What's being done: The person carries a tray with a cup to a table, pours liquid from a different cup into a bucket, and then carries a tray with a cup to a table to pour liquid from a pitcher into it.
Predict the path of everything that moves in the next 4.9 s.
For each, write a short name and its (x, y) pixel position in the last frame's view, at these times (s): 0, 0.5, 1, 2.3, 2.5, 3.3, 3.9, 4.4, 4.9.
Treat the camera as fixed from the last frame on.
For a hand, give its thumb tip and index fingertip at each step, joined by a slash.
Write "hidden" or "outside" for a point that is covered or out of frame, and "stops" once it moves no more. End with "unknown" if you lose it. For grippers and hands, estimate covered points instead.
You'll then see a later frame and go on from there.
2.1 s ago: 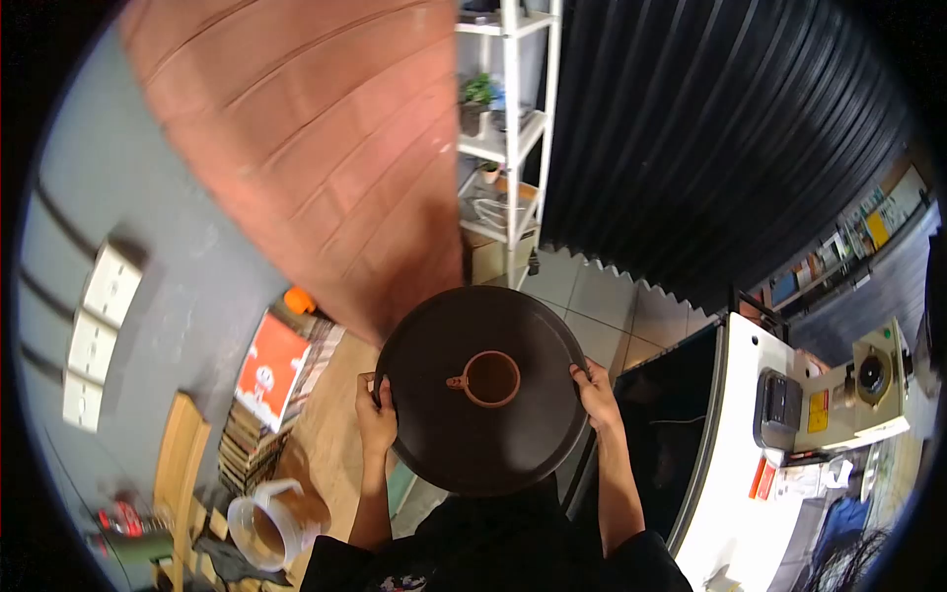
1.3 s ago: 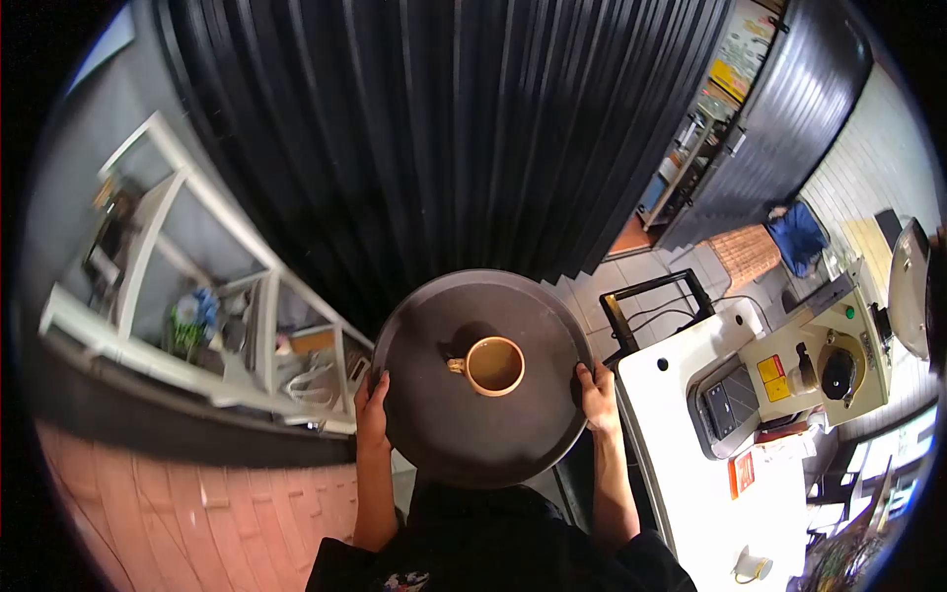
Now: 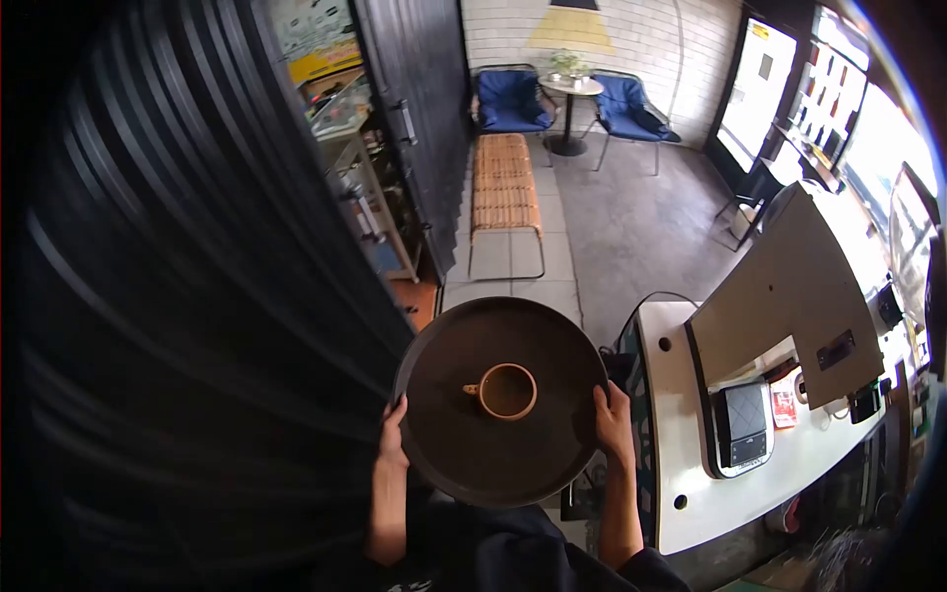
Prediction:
round dark serving tray: (502, 401) (534, 272) (586, 207) (745, 181) (763, 181) (815, 202) (829, 210) (832, 214) (835, 216)
brown cup with handle: (506, 391) (542, 271) (593, 208) (749, 187) (768, 187) (818, 206) (833, 214) stops
left hand: (404, 396)/(412, 383) (462, 243)/(472, 241) (536, 173)/(544, 177) (720, 152)/(724, 158) (740, 152)/(745, 158) (793, 175)/(796, 180) (811, 186)/(815, 193) (816, 187)/(820, 194) unknown
right hand: (597, 385)/(589, 384) (613, 295)/(607, 299) (646, 236)/(640, 240) (775, 210)/(772, 212) (791, 212)/(787, 213) (838, 228)/(834, 228) (850, 234)/(850, 238) (866, 238)/(871, 246) (864, 239)/(871, 244)

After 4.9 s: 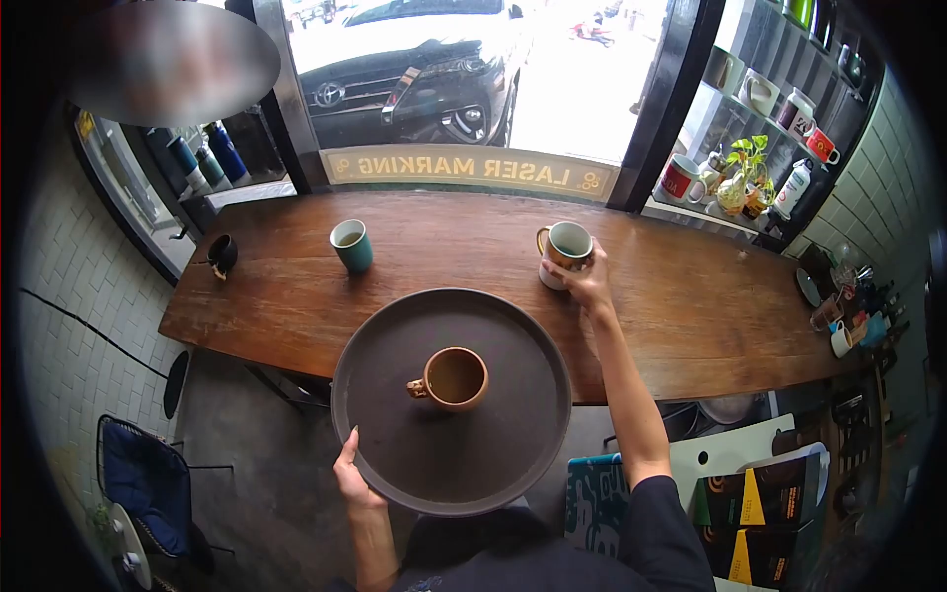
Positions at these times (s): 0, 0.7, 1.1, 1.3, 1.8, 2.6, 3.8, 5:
round dark serving tray: (451, 400) (466, 391) (463, 390) (465, 393) (452, 401) (460, 414) (499, 422) (510, 439)
brown cup with handle: (457, 376) (470, 365) (473, 364) (470, 370) (507, 309) (547, 250) stops
white mug with gold handle: (564, 255) (631, 306) (630, 305) (630, 305) (630, 305) (630, 305) (625, 308) (624, 331)
right hand: (544, 264)/(566, 238) (609, 320)/(642, 288) (501, 402)/(516, 319) (469, 410)/(469, 329) (504, 338)/(510, 279) (532, 266)/(565, 227) (629, 328)/(624, 288) (659, 315)/(653, 343)

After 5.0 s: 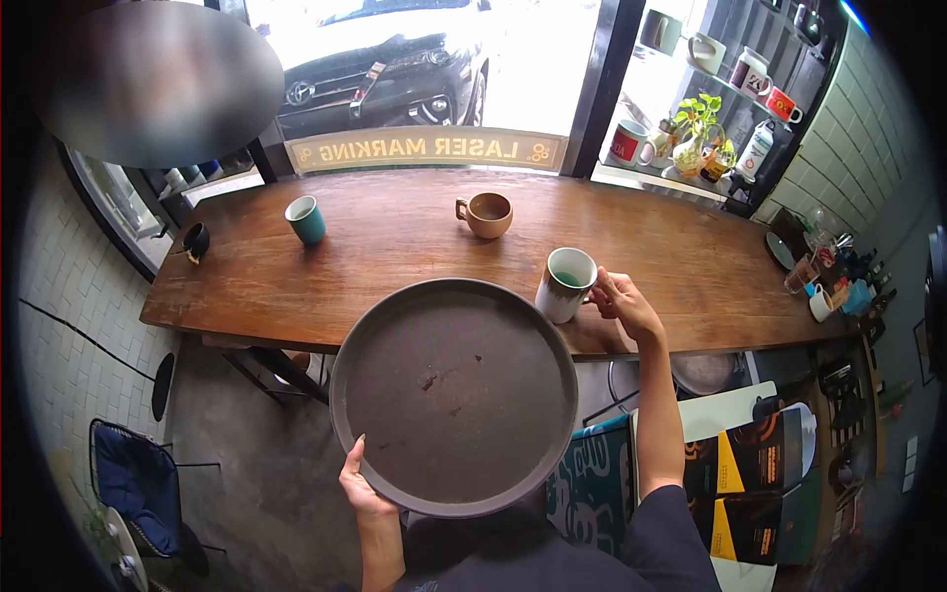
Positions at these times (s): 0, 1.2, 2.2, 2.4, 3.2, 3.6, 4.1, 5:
round dark serving tray: (453, 397) (253, 510) (265, 477) (279, 472) (286, 460) (285, 461) (284, 467) outside
white mug with gold handle: (565, 284) (222, 468) (246, 385) (269, 378) (310, 364) (298, 357) (289, 355) outside
left hand: (354, 443)/(371, 425) (258, 568)/(257, 554) (265, 525)/(266, 515) (274, 518)/(277, 510) (279, 505)/(282, 498) (280, 506)/(283, 499) (286, 511)/(288, 501) outside
right hand: (601, 267)/(598, 297) (232, 459)/(253, 474) (251, 384)/(258, 393) (274, 374)/(277, 384) (303, 359)/(313, 353) (293, 357)/(301, 347) (286, 342)/(294, 350) outside/(236, 588)

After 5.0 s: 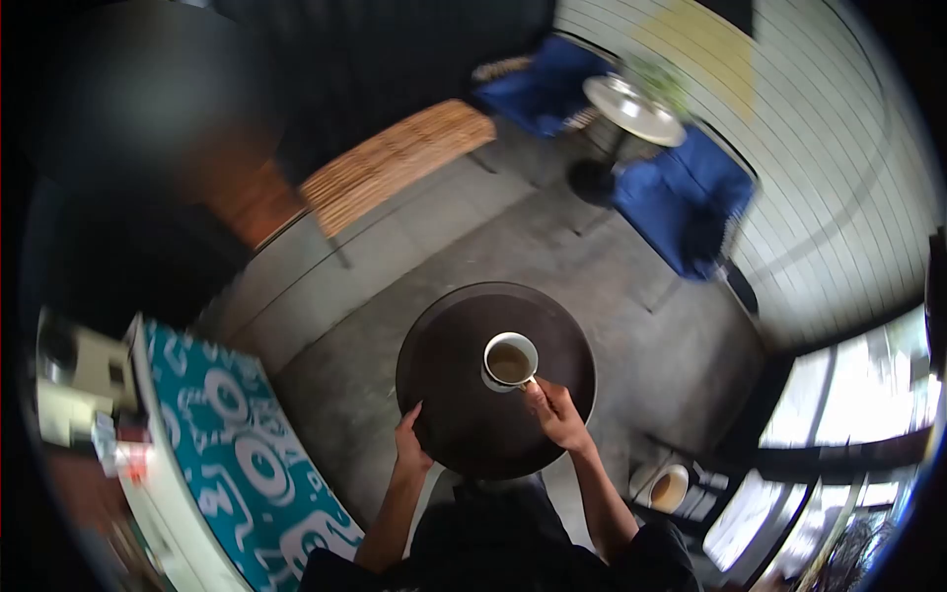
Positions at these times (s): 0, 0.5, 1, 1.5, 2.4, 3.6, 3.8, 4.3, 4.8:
round dark serving tray: (496, 380) (318, 337) (232, 296) (177, 257) (121, 258) (83, 365) (84, 389) (94, 448) (116, 520)
white mug with gold handle: (509, 363) (284, 327) (219, 297) (166, 256) (112, 259) (78, 367) (80, 391) (96, 454) (128, 528)
left hand: (416, 404)/(432, 394) (283, 405)/(290, 390) (220, 369)/(222, 354) (167, 320)/(168, 311) (112, 290)/(116, 297) (81, 385)/(85, 389) (83, 408)/(88, 411) (98, 448)/(104, 449) (131, 529)/(136, 526)
right hand: (530, 384)/(528, 400) (304, 327)/(322, 333) (230, 182)/(229, 186) (177, 196)/(180, 199) (118, 220)/(116, 224) (73, 343)/(75, 347) (75, 372)/(76, 377) (88, 448)/(91, 454) (104, 508)/(106, 513)

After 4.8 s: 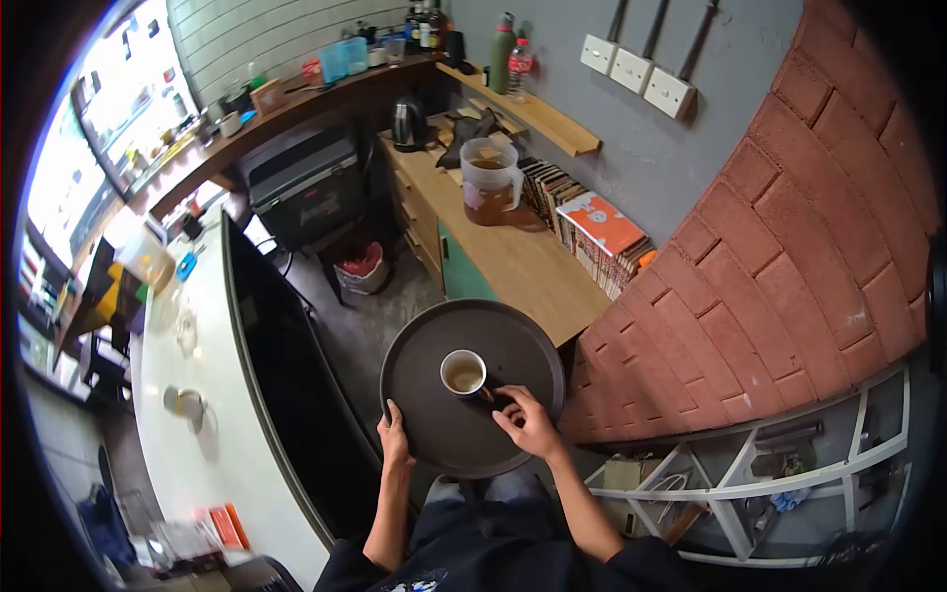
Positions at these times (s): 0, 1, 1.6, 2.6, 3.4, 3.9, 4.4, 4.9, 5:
round dark serving tray: (472, 388) (529, 273) stops
white mug with gold handle: (463, 373) (533, 267) (480, 232) (204, 338) (182, 370) (177, 379) stops
white mug with gold handle: (184, 404) (184, 404) (184, 404) (184, 404) (179, 408) (182, 406) (168, 378) (198, 288) (213, 269)
left hand: (390, 401)/(409, 400) (474, 271)/(480, 285) (463, 254)/(449, 236) (219, 337)/(189, 346) (193, 399)/(170, 416) (191, 394)/(170, 405) (180, 363)/(152, 373) (208, 283)/(185, 274) (226, 263)/(203, 253)
right hand: (499, 409)/(501, 393) (523, 280)/(541, 294) (478, 248)/(500, 254) (215, 327)/(228, 328) (192, 362)/(204, 361) (186, 373)/(197, 374) (198, 356)/(196, 350) (225, 289)/(214, 280) (241, 271)/(230, 260)

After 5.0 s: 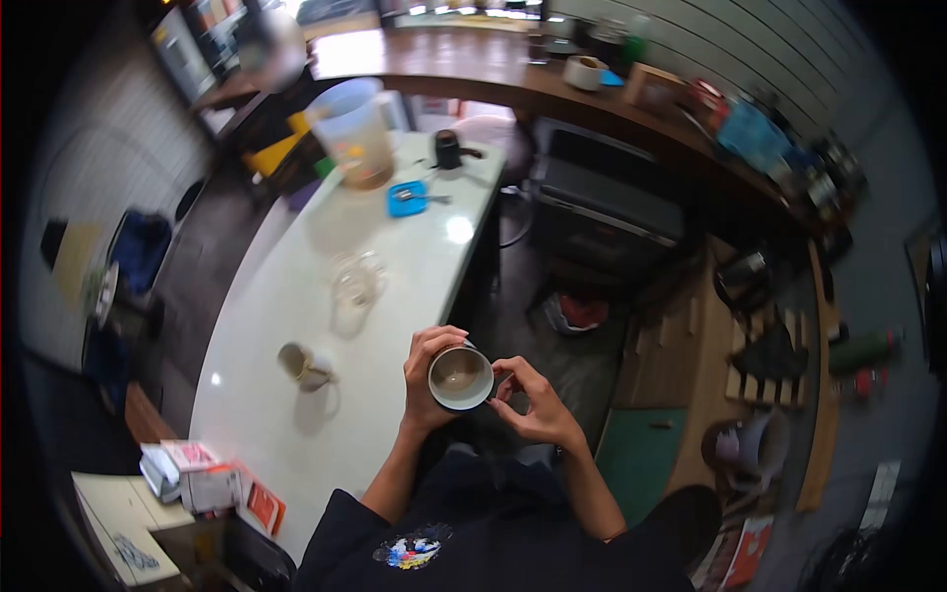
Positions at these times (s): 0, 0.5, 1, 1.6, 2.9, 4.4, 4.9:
white mug with gold handle: (460, 379) (678, 414) (729, 430) (732, 382) (740, 364) (722, 351) (723, 350)
translucent plastic pitcher of tea: (747, 448) (747, 448) (747, 448) (748, 449) (767, 398) (761, 377) (761, 379)
left hand: (485, 378)/(460, 340) (687, 440)/(699, 403) (728, 459)/(743, 428) (729, 403)/(743, 380) (730, 371)/(752, 358) (717, 364)/(733, 350) (719, 365)/(733, 348)
right hand: (496, 401)/(491, 370) (735, 442)/(735, 438) (770, 497)/(764, 492) (759, 484)/(754, 484) (784, 432)/(768, 446) (780, 399)/(768, 411) (780, 401)/(768, 412)

